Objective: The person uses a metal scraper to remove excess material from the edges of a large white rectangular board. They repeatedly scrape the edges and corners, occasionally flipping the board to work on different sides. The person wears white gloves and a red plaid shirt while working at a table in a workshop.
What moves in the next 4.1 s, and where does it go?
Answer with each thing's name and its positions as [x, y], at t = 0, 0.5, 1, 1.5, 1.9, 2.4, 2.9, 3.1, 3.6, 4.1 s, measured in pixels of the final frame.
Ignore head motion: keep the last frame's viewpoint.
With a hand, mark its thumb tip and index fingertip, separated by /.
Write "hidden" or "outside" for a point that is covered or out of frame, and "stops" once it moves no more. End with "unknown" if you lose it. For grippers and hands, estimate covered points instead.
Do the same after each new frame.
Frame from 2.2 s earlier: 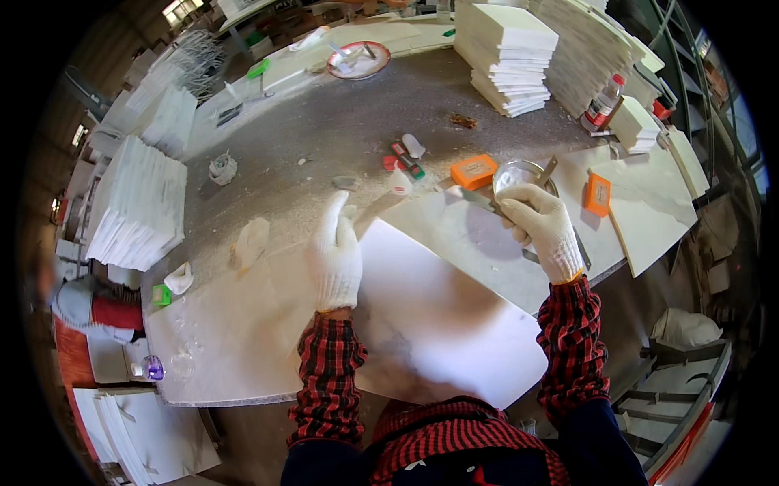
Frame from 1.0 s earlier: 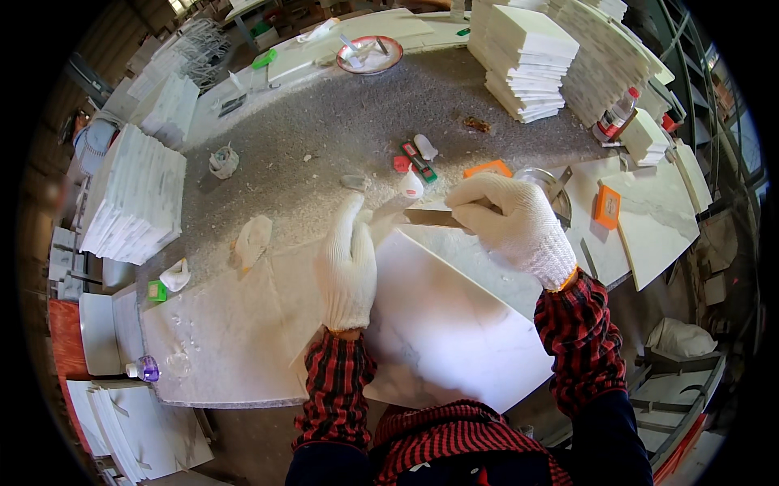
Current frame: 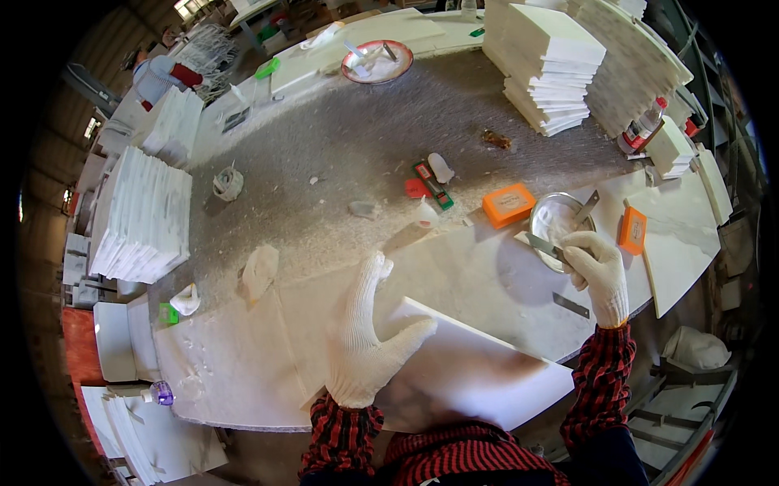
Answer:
large white marble board: [453, 368] [455, 366] [455, 372] [460, 382] [462, 378] [463, 380] [456, 379] [459, 377] [455, 381] [450, 381]
flat metal scraper blade: [547, 248] [554, 239] [571, 255] [568, 252] [571, 257] [574, 255] [530, 301] [487, 313] [449, 297] [408, 282]
left hand: [425, 322]/[372, 260] [329, 313]/[312, 273] [350, 293]/[335, 258] [371, 266]/[363, 240] [373, 261]/[370, 238] [373, 262]/[371, 237] [376, 264]/[374, 241] [378, 263]/[376, 241] [378, 264]/[375, 242] [369, 270]/[359, 239]
right hand: [572, 251]/[564, 246] [580, 244]/[573, 240] [578, 255]/[574, 253] [577, 253]/[575, 247] [581, 262]/[580, 251] [589, 265]/[583, 257] [547, 313]/[537, 300] [513, 321]/[502, 306] [474, 304]/[457, 303] [442, 291]/[420, 288]

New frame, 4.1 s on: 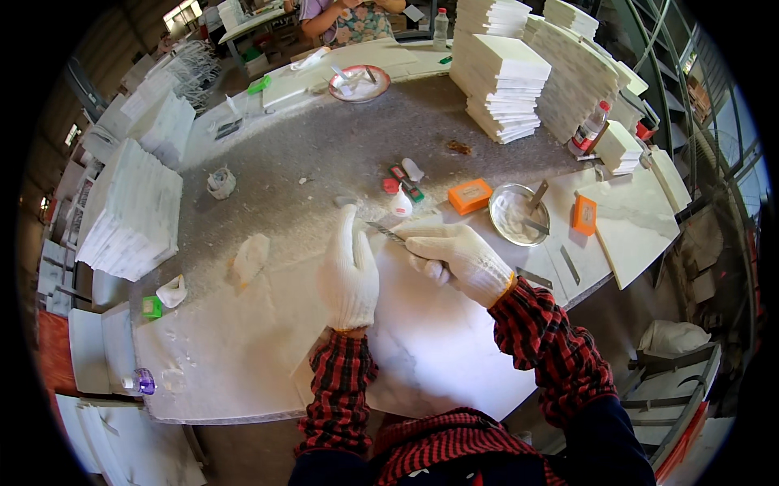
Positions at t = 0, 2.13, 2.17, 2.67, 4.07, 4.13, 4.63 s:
large white marble board: [432, 333] [445, 347] [445, 347] [443, 347] [428, 348] [424, 346] [402, 349]
flat metal scraper blade: [392, 236] [528, 244] [529, 245] [536, 242] stops
left hand: [358, 234]/[350, 211] [401, 252]/[366, 208] [397, 248]/[364, 208] [358, 237]/[342, 212] [378, 395]/[393, 390] [374, 392]/[393, 386] [378, 405]/[383, 401]
right hand: [420, 242]/[401, 245] [533, 251]/[526, 241] [536, 250]/[528, 242] [508, 263]/[519, 249] [438, 294]/[447, 296] [434, 294]/[444, 296] [473, 299]/[474, 299]

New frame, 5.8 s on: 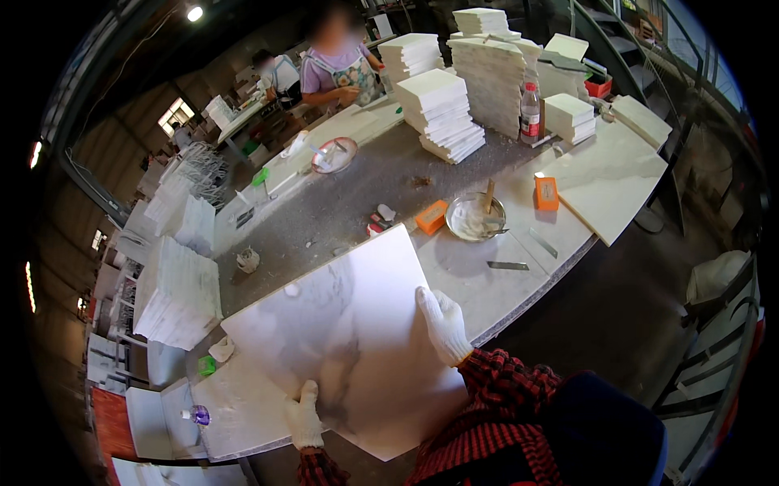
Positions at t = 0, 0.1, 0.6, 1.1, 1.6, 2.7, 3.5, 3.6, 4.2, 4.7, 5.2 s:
large white marble board: [358, 340] [361, 336] [367, 327] [373, 320] [368, 306] [366, 320] [365, 319] [366, 319] [362, 316] [365, 317] [353, 318]
flat metal scraper blade: [494, 233] [494, 233] [494, 233] [494, 233] [490, 232] [431, 255] [430, 247] [430, 247] [423, 247] [447, 223] [433, 203]
left hand: [311, 381]/[316, 388] [312, 375]/[316, 380] [317, 360]/[318, 370] [351, 259]/[328, 237] [374, 232]/[369, 225] [376, 230]/[370, 228] [376, 232]/[370, 229] [376, 232]/[370, 228] [376, 232]/[372, 228] [375, 233]/[368, 228] [375, 237]/[369, 233]
right hand: [421, 290]/[419, 308] [424, 285]/[421, 304] [424, 283]/[424, 303] [427, 283]/[430, 301] [489, 239]/[490, 226] [453, 263]/[451, 254] [438, 269]/[440, 245] [433, 273]/[437, 239] [419, 270]/[430, 242] [446, 237]/[441, 225] [435, 209]/[427, 197]

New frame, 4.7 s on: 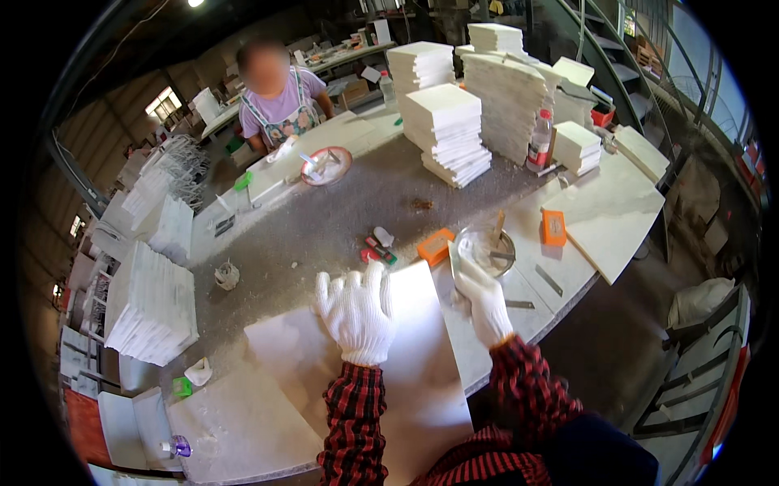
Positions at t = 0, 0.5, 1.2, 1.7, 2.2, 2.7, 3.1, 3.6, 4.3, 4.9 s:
large white marble board: [371, 371] [356, 370] [373, 365] [373, 363] [378, 357] stops
flat metal scraper blade: [454, 261] [437, 237] [440, 255] [409, 268] [413, 267] [412, 267] [412, 270] [416, 279] [404, 274] [410, 280]
right hand: [456, 279]/[449, 264] [445, 247]/[434, 231] [469, 251]/[459, 241] [428, 244]/[424, 241] [435, 253]/[419, 249] [435, 257]/[418, 249] [440, 262]/[420, 251] [442, 274]/[433, 265] [420, 250]/[412, 254] [431, 269]/[419, 262]

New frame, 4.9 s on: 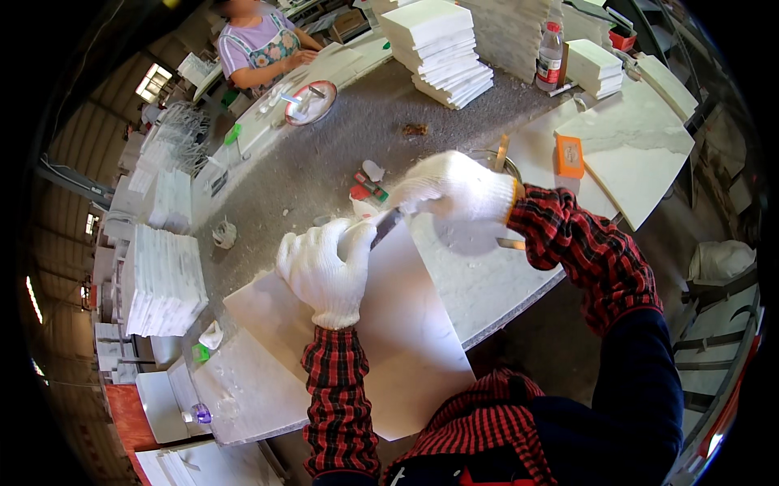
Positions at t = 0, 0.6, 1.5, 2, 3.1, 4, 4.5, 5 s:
large white marble board: [360, 321] [362, 323] [374, 321] [373, 314] [357, 328] [261, 376] [296, 320] [344, 335]
flat metal scraper blade: [385, 227] [381, 224] [414, 250] [406, 207] [399, 183] hidden hidden [406, 206]
left hand: [365, 229]/[349, 227] [366, 229]/[350, 226] [346, 235]/[341, 230] [342, 241]/[337, 229] [366, 411]/[358, 410] outside [222, 485]/outside [226, 441]/[215, 443]
right hand: [414, 210]/[399, 203] [402, 199]/[392, 195] [446, 263]/[425, 257] [438, 226]/[414, 217] [423, 213]/[420, 194] [375, 239]/[351, 228] [392, 253]/[372, 238] [406, 214]/[406, 210]

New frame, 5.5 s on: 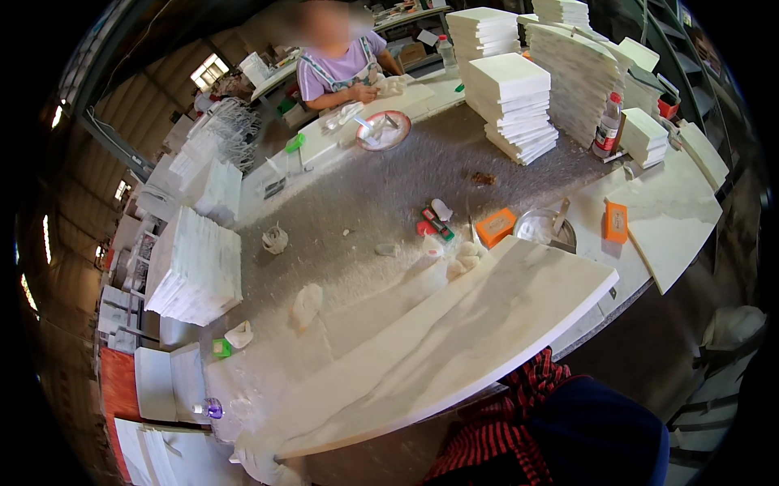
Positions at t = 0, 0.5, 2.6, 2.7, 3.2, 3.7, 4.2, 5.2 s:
large white marble board: [438, 346] [459, 384] [474, 348] [475, 347] [456, 354] [463, 364] [461, 373] [478, 366]
flat metal scraper blade: [473, 237] [467, 235] hidden hidden hidden hidden [504, 271] [508, 261]
left hand: [289, 432]/[278, 439] [322, 476]/[315, 475] [404, 338]/[384, 351] [403, 339]/[383, 352] [393, 344]/[376, 362] [399, 380]/[391, 395] [411, 388]/[401, 398] [470, 305]/[467, 272]
right hand: [480, 237]/[475, 235] [469, 228]/[460, 230] [472, 259]/[456, 247] [472, 263]/[457, 247] [525, 290]/[513, 288] [517, 286]/[506, 281] [527, 284]/[521, 269] [529, 278]/[525, 261]

